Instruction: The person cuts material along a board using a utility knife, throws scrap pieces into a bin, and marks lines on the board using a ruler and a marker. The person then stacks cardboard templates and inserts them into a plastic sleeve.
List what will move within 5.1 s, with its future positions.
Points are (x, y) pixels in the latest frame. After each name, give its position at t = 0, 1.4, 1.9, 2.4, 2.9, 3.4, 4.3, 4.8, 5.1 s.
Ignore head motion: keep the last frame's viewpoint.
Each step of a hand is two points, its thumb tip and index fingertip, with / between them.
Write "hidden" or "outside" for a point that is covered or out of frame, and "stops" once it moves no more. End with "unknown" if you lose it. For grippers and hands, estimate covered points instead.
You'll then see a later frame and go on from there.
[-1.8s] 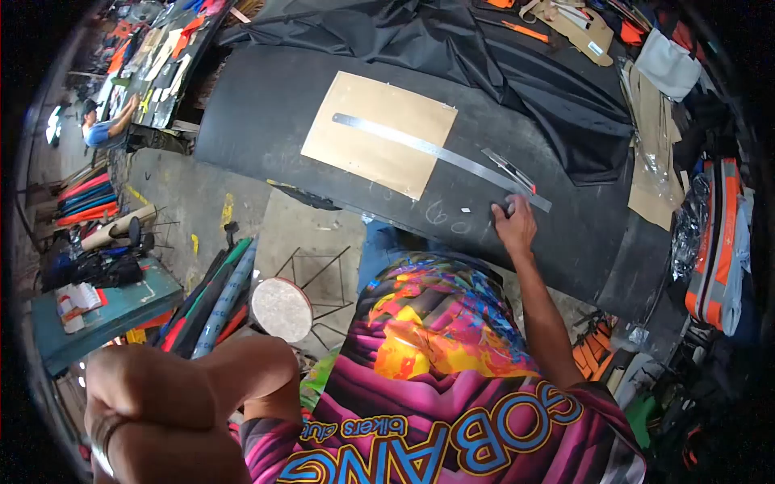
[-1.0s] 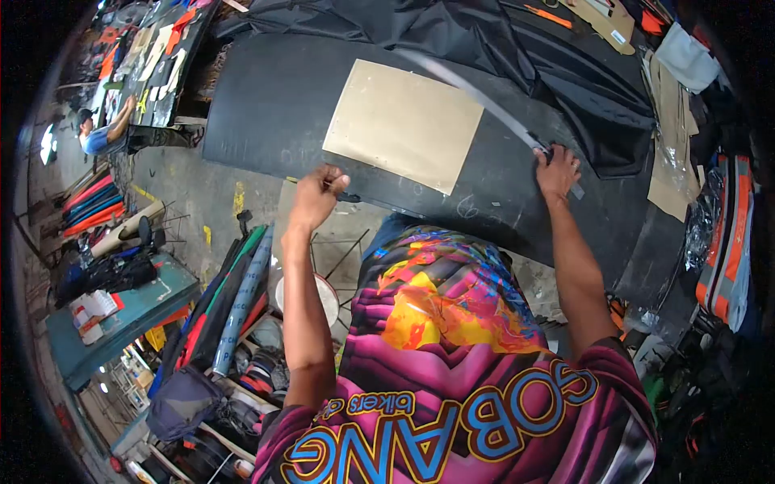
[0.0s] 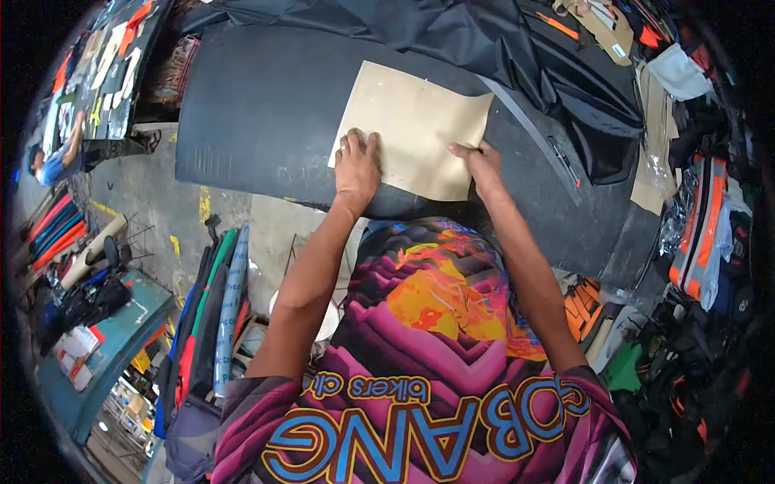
tan rectangular cardboard sheet: (414, 131) (507, 170) (581, 241) (638, 255) (636, 261) (652, 265) (656, 220) (671, 214) (667, 202)
clear plastic sleeve of cardboard templates: (655, 131) (655, 131) (655, 131) (655, 131) (655, 131) (655, 131) (673, 154) stops
left hand: (372, 161)/(374, 133) (377, 169)/(375, 138) (373, 162)/(369, 131) (482, 205)/(477, 179) (581, 200)/(586, 189) (655, 216)/(658, 210) (659, 182)/(665, 182) (658, 184)/(665, 180) (657, 193)/(670, 189)
right hand: (452, 146)/(458, 139) (504, 186)/(507, 179) (575, 274)/(572, 269) (607, 289)/(606, 284) (600, 289)/(598, 284) (615, 290)/(614, 288) (633, 245)/(635, 239) (647, 231)/(647, 224) (646, 210)/(643, 207)

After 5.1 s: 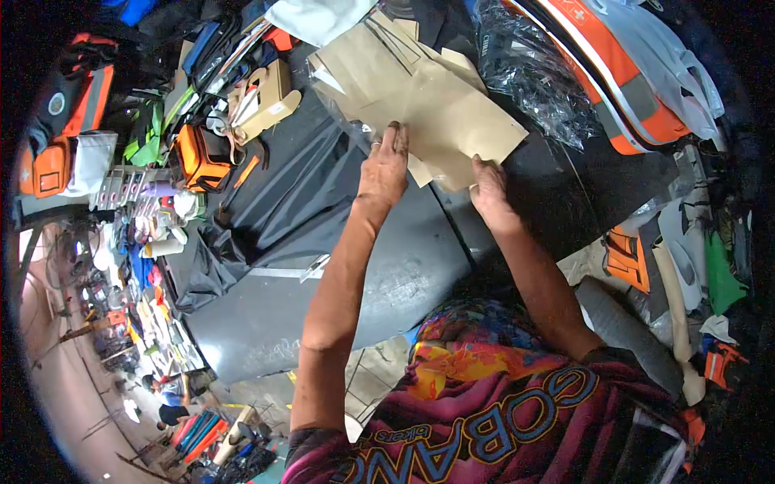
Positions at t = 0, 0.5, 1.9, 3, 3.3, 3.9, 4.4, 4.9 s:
tan rectangular cardboard sheet: (453, 121) (415, 99) (381, 69) stops
utility knife with red tip: (315, 266) (315, 266) (315, 266) (315, 266) (315, 266) (315, 266) (320, 268) (331, 275)
left hand: (394, 164)/(404, 127) (401, 165)/(414, 122) (441, 206)/(447, 174) (421, 295)/(412, 302) (413, 349)/(410, 355) (399, 382)/(388, 363) (366, 392)/(349, 380) (351, 370)/(335, 359)
right hand: (472, 154)/(472, 151) (434, 129)/(437, 137) (427, 113)/(433, 102) (450, 249)/(446, 242) (436, 274)/(438, 265) (347, 288)/(339, 278) (334, 277)/(327, 260) (345, 286)/(341, 265)

